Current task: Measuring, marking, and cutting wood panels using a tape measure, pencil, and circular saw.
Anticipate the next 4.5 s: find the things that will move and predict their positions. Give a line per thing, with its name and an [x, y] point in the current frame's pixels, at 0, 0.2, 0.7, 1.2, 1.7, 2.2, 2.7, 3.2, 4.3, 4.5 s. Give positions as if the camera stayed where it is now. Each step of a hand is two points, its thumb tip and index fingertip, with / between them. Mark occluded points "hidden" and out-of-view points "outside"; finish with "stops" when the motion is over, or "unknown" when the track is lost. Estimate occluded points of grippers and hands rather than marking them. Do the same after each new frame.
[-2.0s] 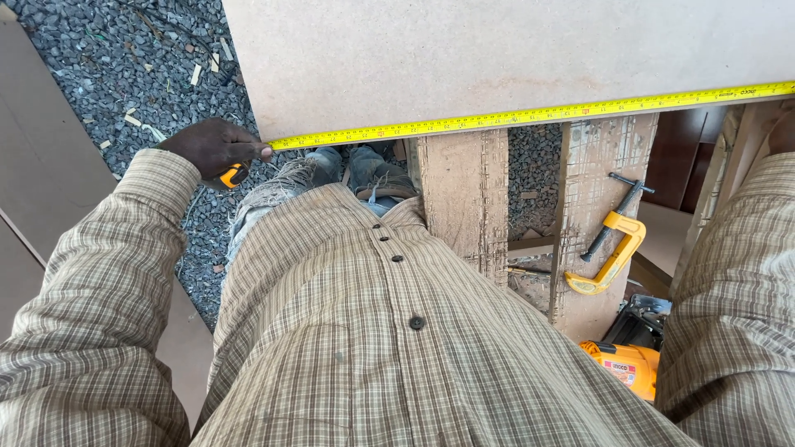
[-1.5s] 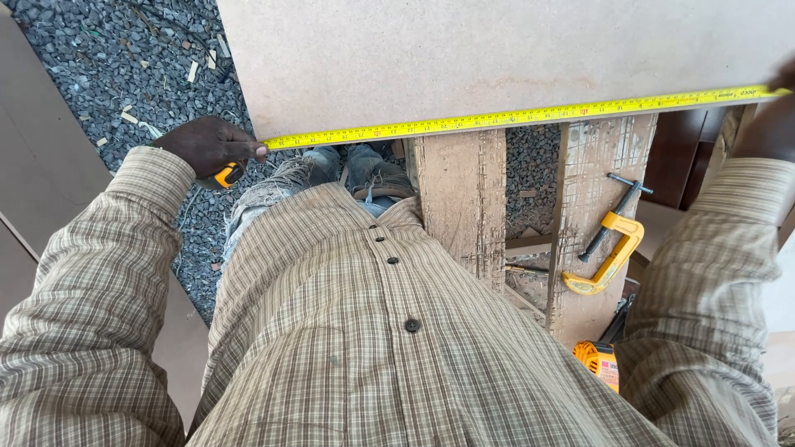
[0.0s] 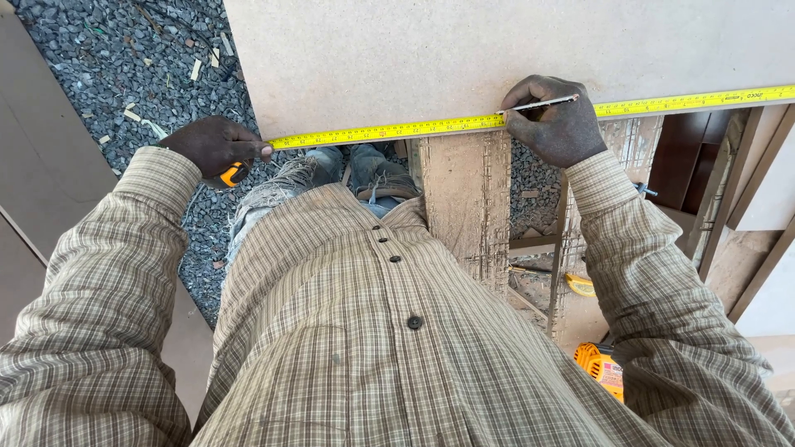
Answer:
pencil: [540, 104] [541, 104] [541, 101] [542, 104] [540, 104] [564, 105] [548, 109] [553, 103] [548, 106] [546, 102]
left hand: [273, 148]/[264, 161] [273, 148]/[265, 161] [272, 146]/[265, 160] [274, 148]/[266, 156] [272, 146]/[264, 157] [273, 145]/[265, 158] [280, 135]/[253, 150] [255, 150]/[270, 139] [269, 138]/[257, 159] [269, 139]/[257, 159]
right hand: [510, 115]/[508, 110] [510, 115]/[508, 111] [509, 113]/[507, 108] [510, 112]/[508, 108] [509, 112]/[507, 107] [524, 93]/[517, 100] [525, 105]/[524, 104] [528, 99]/[529, 96] [521, 100]/[526, 95] [521, 99]/[525, 94]

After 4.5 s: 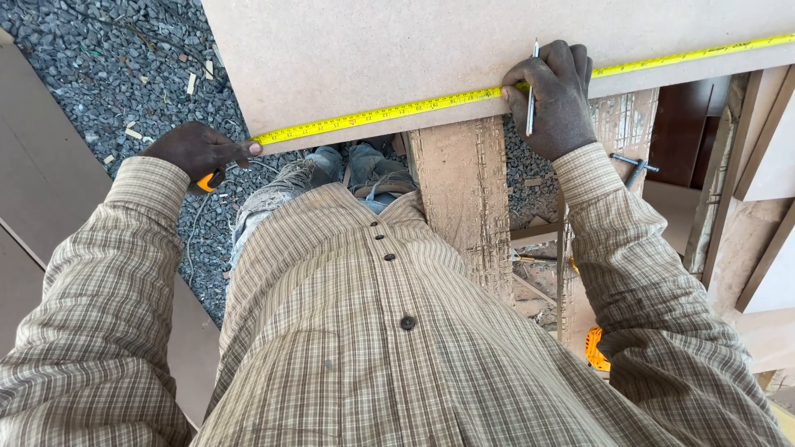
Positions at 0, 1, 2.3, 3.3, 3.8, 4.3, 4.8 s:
pencil: [532, 89] [532, 88] [536, 90] [559, 104] [565, 103] [553, 112] [550, 112]
left hand: [258, 148]/[249, 169] [260, 144]/[241, 168] [263, 149]/[233, 174] [258, 149]/[237, 170] [259, 144]/[243, 165] [257, 148]/[248, 150] [249, 154]/[255, 146]
right hand: [505, 88]/[510, 83] [503, 85]/[509, 80] [506, 87]/[512, 76] [522, 81]/[516, 75] [524, 86]/[518, 82] [516, 105]/[521, 101] [515, 106]/[519, 102]

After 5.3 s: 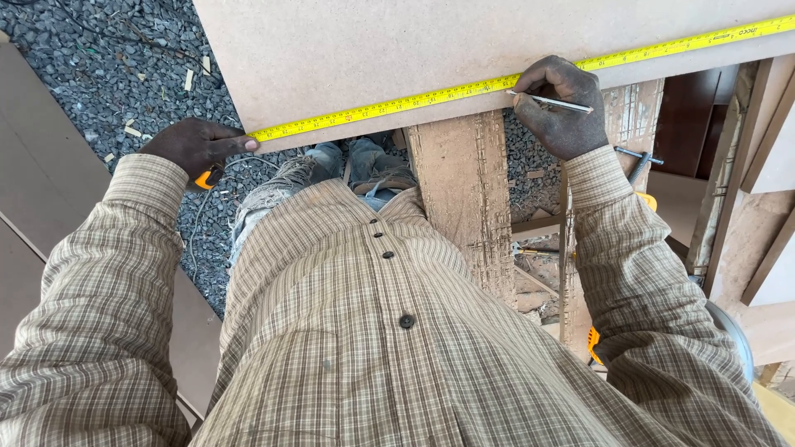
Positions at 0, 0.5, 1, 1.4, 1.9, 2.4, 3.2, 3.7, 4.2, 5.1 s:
yellow and black tape measure: [205, 179] [206, 177] [206, 175] [201, 172] [211, 170] [218, 173] [219, 174] [219, 173] [222, 172] outside
pencil: [551, 102] [550, 100] [552, 97] [569, 93] [575, 83] [549, 93] [548, 94] [547, 95] [557, 89] outside
left hand: [227, 164]/[257, 143] [255, 142]/[246, 140] [256, 140]/[246, 138] [259, 137]/[234, 164] [267, 133]/[245, 163] [268, 135]/[247, 165] [269, 136]/[249, 166] [269, 137]/[248, 165] [270, 136]/[252, 163] outside
right hand: [518, 98]/[520, 93] [518, 96]/[519, 91] [517, 93]/[519, 91] [529, 82]/[535, 82] [540, 78]/[545, 76] [516, 92]/[517, 85] [515, 92]/[515, 89] [515, 94]/[514, 89] [522, 89]/[523, 88] outside

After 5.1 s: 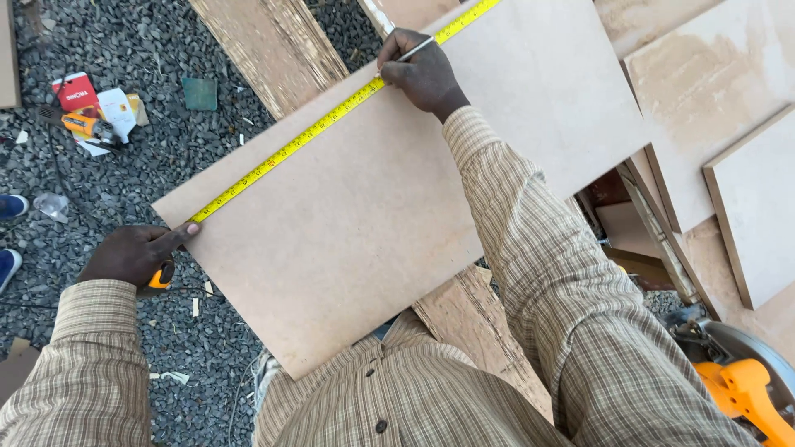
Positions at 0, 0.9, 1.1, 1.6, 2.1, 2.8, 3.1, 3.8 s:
yellow and black tape measure: [159, 276] [123, 239] [126, 235] [124, 235] [121, 235] [107, 245] [216, 282] [602, 285]
pencil: [407, 55] [398, 59] [397, 58] [397, 59] [396, 56] [410, 51] [462, 176] [549, 308]
left hand: [188, 237]/[189, 241] [162, 191]/[160, 212] [164, 188]/[158, 209] [164, 189]/[155, 209] [160, 186]/[152, 208] [163, 205]/[154, 235] [254, 267]/[258, 258] [621, 252]/[570, 228]
right hand: [384, 71]/[384, 71] [374, 71]/[367, 64] [373, 70]/[367, 67] [373, 69]/[367, 67] [371, 68]/[366, 66] [377, 65]/[375, 66] [434, 167]/[413, 166] [590, 276]/[576, 251]

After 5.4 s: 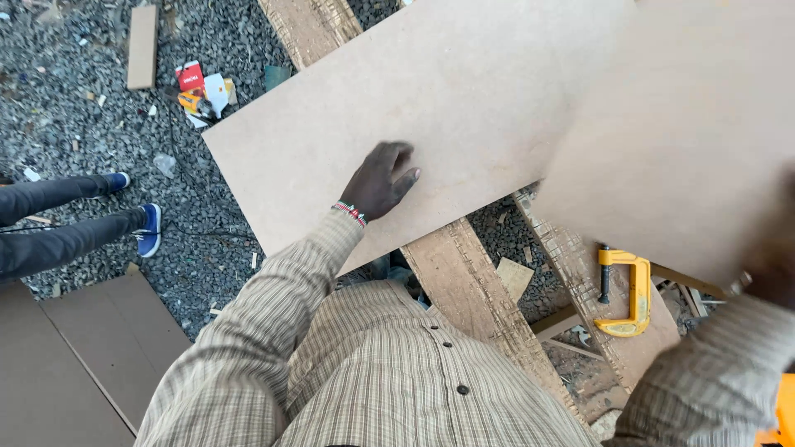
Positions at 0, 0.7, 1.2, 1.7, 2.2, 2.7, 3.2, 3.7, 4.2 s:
pencil: hidden [552, 58] [513, 76] [512, 81] stops
small square wood panel: [677, 137] [535, 71] [536, 95] [534, 96] [532, 93] [530, 86] [531, 84] [531, 93] [526, 96]
left hand: [417, 170]/[412, 153] [443, 175]/[408, 100] [448, 175]/[409, 99] [442, 176]/[407, 100] [442, 177]/[408, 100] [438, 179]/[407, 100] [441, 179]/[409, 100] stops
right hand: [781, 205]/[775, 201] [552, 75]/[557, 50] [505, 74]/[531, 63] [503, 77]/[530, 68] stops

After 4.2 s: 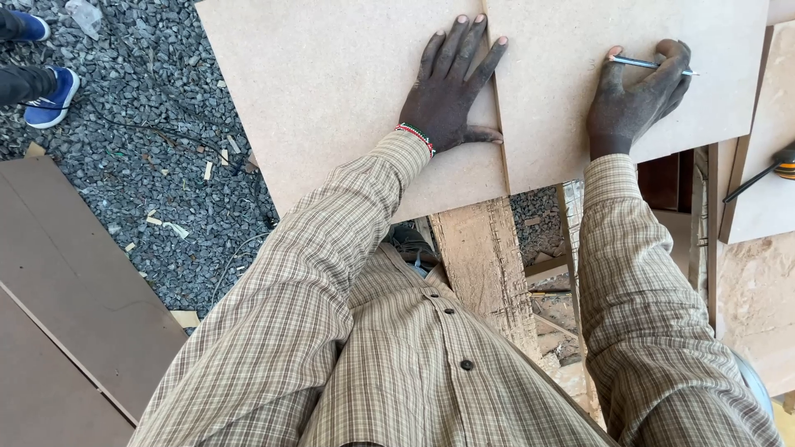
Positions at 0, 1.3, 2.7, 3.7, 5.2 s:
pencil: [653, 66] [466, 104] [457, 119] stops
yellow C-clamp: [634, 296] [634, 296] [704, 312] [632, 254] hidden
left hand: [512, 150]/[502, 42] [452, 69]/[453, 22] [665, 198]/[702, 163] [596, 244]/[675, 175] [660, 237]/[726, 169]
right hand: [616, 51]/[656, 47] [464, 125]/[482, 136] [670, 314]/[655, 301] [590, 230]/[589, 239] [582, 195]/[576, 201]

